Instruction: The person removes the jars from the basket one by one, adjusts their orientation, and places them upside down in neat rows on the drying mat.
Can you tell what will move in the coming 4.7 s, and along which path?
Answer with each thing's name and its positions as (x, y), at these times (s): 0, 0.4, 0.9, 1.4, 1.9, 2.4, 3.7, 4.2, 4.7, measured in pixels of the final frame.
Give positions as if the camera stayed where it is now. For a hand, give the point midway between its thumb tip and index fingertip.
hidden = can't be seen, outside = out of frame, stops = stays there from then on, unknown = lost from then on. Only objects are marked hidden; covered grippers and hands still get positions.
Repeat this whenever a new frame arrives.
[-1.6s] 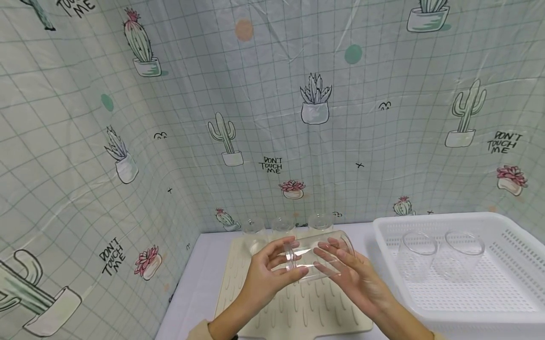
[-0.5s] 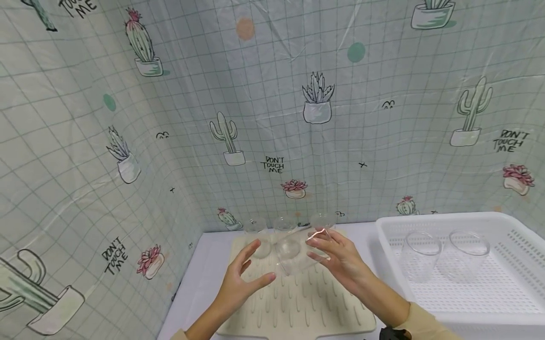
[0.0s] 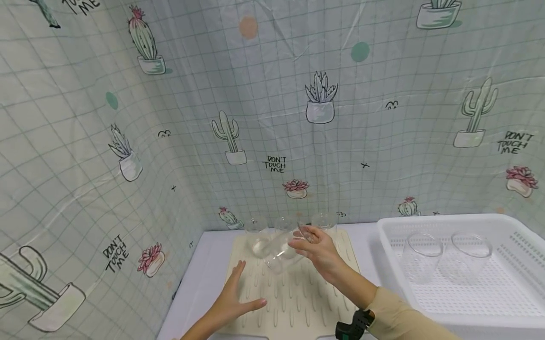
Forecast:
clear plastic jar: (285, 248) (274, 259) (262, 267) (255, 269) (249, 273) stops
left hand: (257, 276) (253, 292) (252, 300) stops
right hand: (298, 232) (277, 244) (262, 252) (251, 259) (244, 261) (247, 259) (315, 224) (371, 213) (426, 207)

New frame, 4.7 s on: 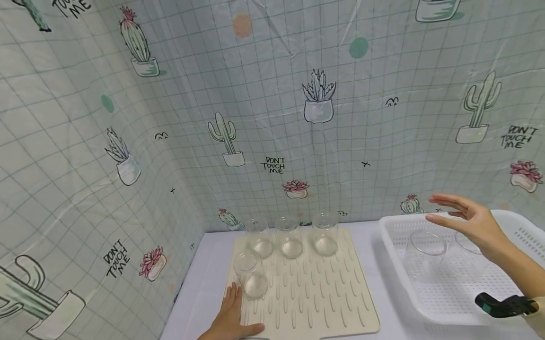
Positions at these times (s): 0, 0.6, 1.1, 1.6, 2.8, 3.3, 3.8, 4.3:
clear plastic jar: (468, 255) (468, 255) (468, 255) (468, 255) (493, 232) (490, 222) (469, 219) (436, 223)
right hand: (428, 205) (461, 212) (463, 228) (457, 244) (476, 214) (472, 205) (452, 204) (425, 210)

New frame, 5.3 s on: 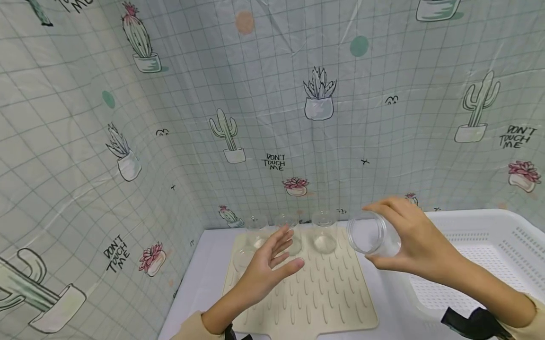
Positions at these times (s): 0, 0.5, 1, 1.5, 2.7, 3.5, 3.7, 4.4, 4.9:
clear plastic jar: (375, 234) (354, 251) (343, 257) (340, 260) (344, 250) (341, 248) (341, 248) (341, 247) (338, 244)
left hand: (297, 238) (316, 244) (325, 252) (328, 254) (321, 249) (320, 248) (319, 249) (312, 248) (282, 240)
right hand: (366, 232) (345, 247) (339, 253) (332, 258) (351, 233) (356, 234) (354, 236) (354, 234) (348, 227)

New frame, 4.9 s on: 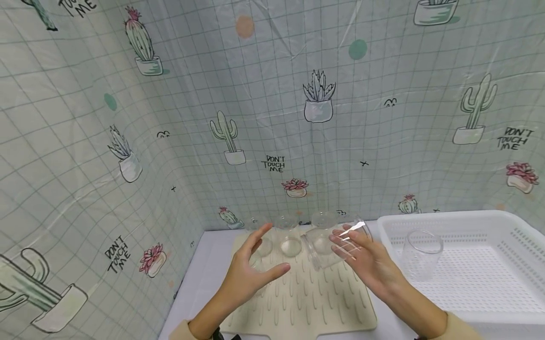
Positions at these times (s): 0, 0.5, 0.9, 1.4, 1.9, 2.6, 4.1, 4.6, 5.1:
clear plastic jar: (337, 245) (327, 243) (321, 244) (313, 247) (309, 249) (302, 253) (286, 263) stops
left hand: (282, 241) (253, 246) (242, 258) (246, 282) (250, 293) (253, 298) unknown
right hand: (347, 228) (338, 229) (334, 232) (326, 233) (321, 236) (307, 237) (282, 254) (292, 240) (318, 223)

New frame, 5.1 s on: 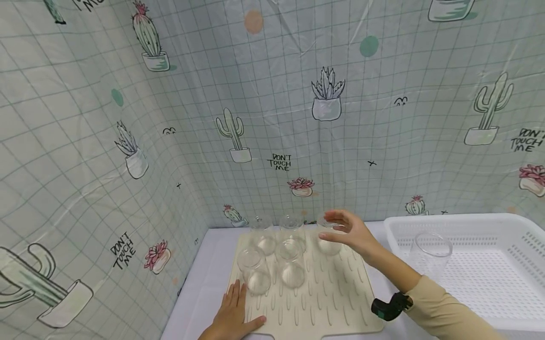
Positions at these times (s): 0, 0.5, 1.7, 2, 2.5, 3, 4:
clear plastic jar: (429, 257) (429, 257) (429, 257) (429, 257) (429, 257) (430, 258) (446, 241)
right hand: (325, 223) (365, 208) (426, 213) (430, 220) (432, 237) (425, 249) (439, 234)

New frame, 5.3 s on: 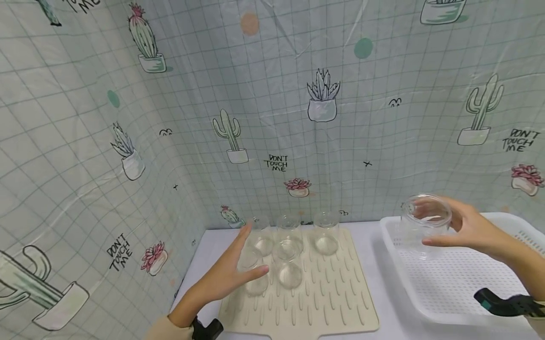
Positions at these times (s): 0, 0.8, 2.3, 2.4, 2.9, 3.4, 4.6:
clear plastic jar: (424, 227) (368, 238) (336, 257) (335, 257) (336, 258) (334, 257) (326, 248)
left hand: (262, 241) (315, 230) (341, 245) (341, 245) (340, 245) (331, 236) (321, 233)
right hand: (417, 220) (361, 232) (331, 258) (331, 258) (334, 256) (353, 244) (348, 245)

